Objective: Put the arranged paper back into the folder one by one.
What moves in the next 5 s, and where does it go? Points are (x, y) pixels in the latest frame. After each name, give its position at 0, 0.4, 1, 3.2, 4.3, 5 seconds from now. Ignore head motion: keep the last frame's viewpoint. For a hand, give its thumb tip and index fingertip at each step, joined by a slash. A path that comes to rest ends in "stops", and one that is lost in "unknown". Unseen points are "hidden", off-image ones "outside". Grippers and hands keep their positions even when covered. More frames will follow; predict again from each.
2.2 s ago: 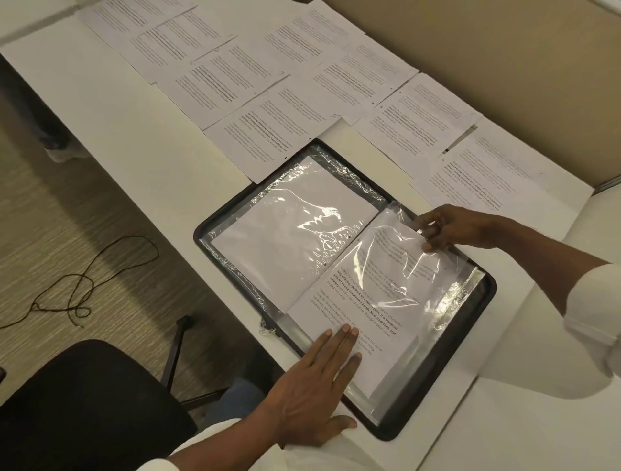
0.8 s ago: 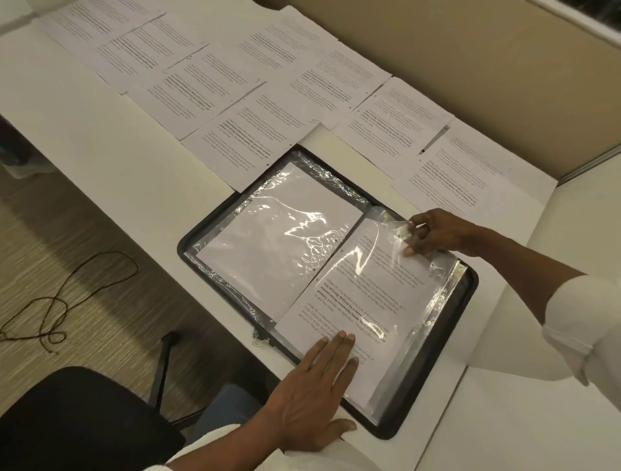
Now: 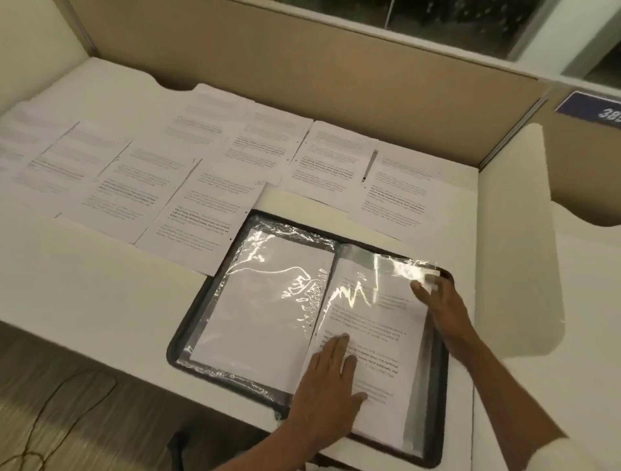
printed paper sheet: (369, 345) (369, 341) (324, 307) (259, 299) stops
clear plastic sleeve: (373, 340) (373, 338) (325, 297) (314, 345) stops
left hand: (365, 404)/(351, 364) (379, 366)/(363, 342) (307, 304)/(319, 308) (155, 254)/(139, 265) (167, 108)/(154, 116) (189, 112)/(180, 119)
right hand: (409, 281)/(424, 274) (386, 357)/(389, 340) (318, 397)/(323, 323) (197, 288)/(211, 276) (188, 128)/(209, 118) (188, 123)/(216, 119)

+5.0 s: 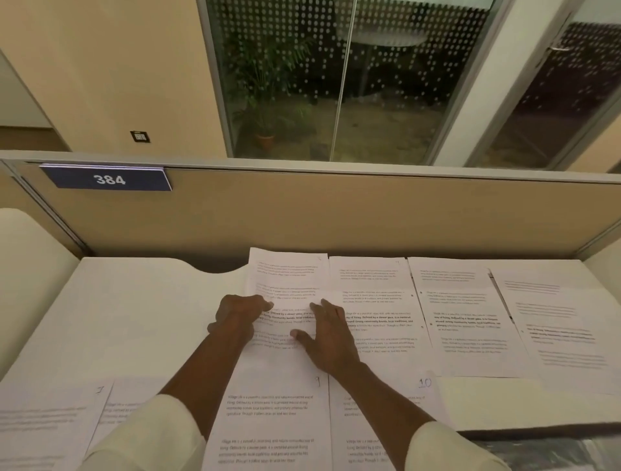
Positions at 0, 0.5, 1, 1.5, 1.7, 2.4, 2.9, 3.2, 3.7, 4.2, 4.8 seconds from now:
printed paper sheet: (285, 306) (288, 280) (280, 353) outside outside outside outside outside outside outside (614, 320)
left hand: (274, 304)/(256, 311) (268, 279)/(256, 280) (246, 369)/(235, 365) outside outside outside outside outside outside outside outside
right hand: (292, 328)/(314, 301) (298, 313)/(319, 293) (327, 358)/(337, 342) outside outside outside outside outside outside outside outside

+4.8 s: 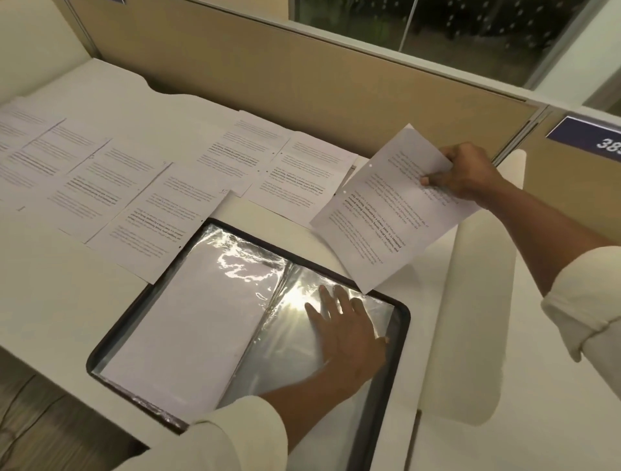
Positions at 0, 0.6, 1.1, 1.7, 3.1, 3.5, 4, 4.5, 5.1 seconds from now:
printed paper sheet: (393, 209) (409, 201) (413, 222) (355, 224) (349, 242) (357, 250) (352, 252) (357, 245) (355, 246)
clear plastic sleeve: (301, 364) (301, 367) (292, 367) (295, 363) (306, 388) (301, 393) (303, 386) (306, 377) (309, 377)
left hand: (384, 331)/(348, 295) (360, 305)/(344, 328) (353, 308)/(340, 323) (361, 326)/(350, 331) (340, 335)/(312, 294) (338, 336)/(310, 292) (350, 334)/(342, 297) (365, 294)/(370, 294) (368, 309)/(374, 307)
right hand: (421, 183)/(424, 167) (438, 166)/(439, 153) (420, 181)/(416, 170) (366, 188)/(366, 178) (375, 253)/(383, 246) (371, 285)/(394, 285) (375, 297)/(387, 287) stops

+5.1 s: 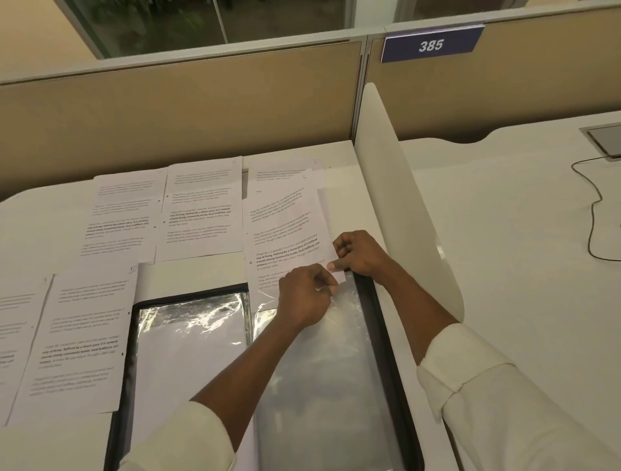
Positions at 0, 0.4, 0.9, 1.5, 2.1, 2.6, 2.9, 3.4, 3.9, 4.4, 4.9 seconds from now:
printed paper sheet: (289, 243) (289, 244) (291, 245) (292, 246) (295, 248) (294, 263) (295, 270) (298, 293) (297, 306) (302, 308) (312, 334)
left hand: (332, 290)/(335, 285) (337, 288)/(340, 282) (340, 283)/(340, 278) (298, 275)/(294, 276) (262, 241)/(246, 247) (254, 276)/(245, 272) (256, 260)/(244, 259) (258, 261)/(242, 270) (252, 292)/(241, 282) (273, 376)/(247, 356) outside/(252, 440)
right hand: (331, 271)/(338, 258) (334, 274)/(340, 262) (335, 278)/(331, 257) (337, 283)/(340, 272) (341, 286)/(344, 277) (330, 256)/(338, 248) (336, 273)/(339, 259) (331, 269)/(336, 253) (309, 241)/(316, 227) (281, 251)/(277, 245) (278, 277)/(284, 271)

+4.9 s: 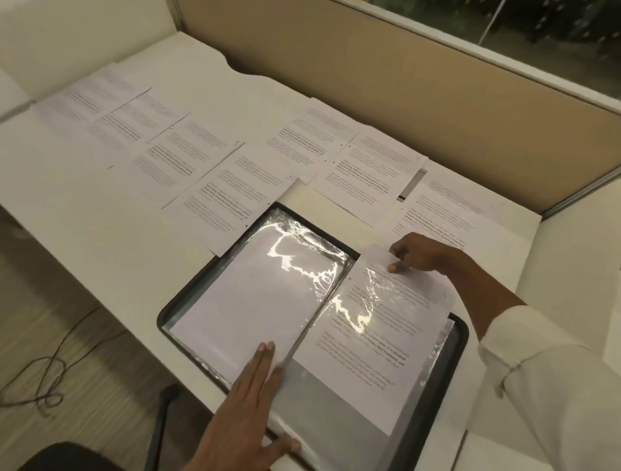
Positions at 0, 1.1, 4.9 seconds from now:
printed paper sheet: (376, 335) (354, 368) hidden
right hand: (388, 270)/(396, 270) (364, 300)/(369, 265) unknown

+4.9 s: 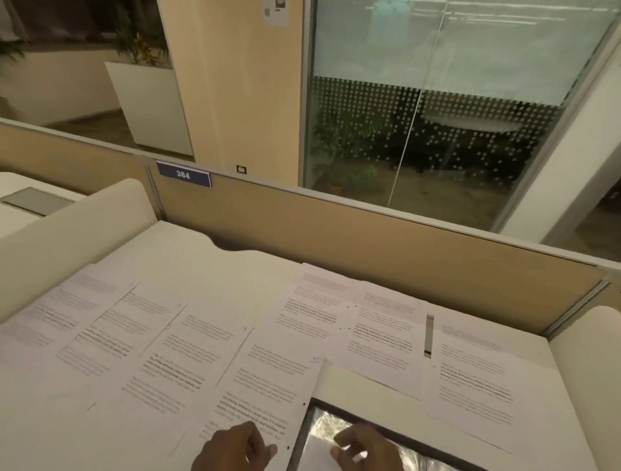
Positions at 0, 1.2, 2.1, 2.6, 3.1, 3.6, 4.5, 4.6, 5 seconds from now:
printed paper sheet: (312, 313) (309, 304) (317, 284) (328, 385) outside outside outside outside (526, 453)

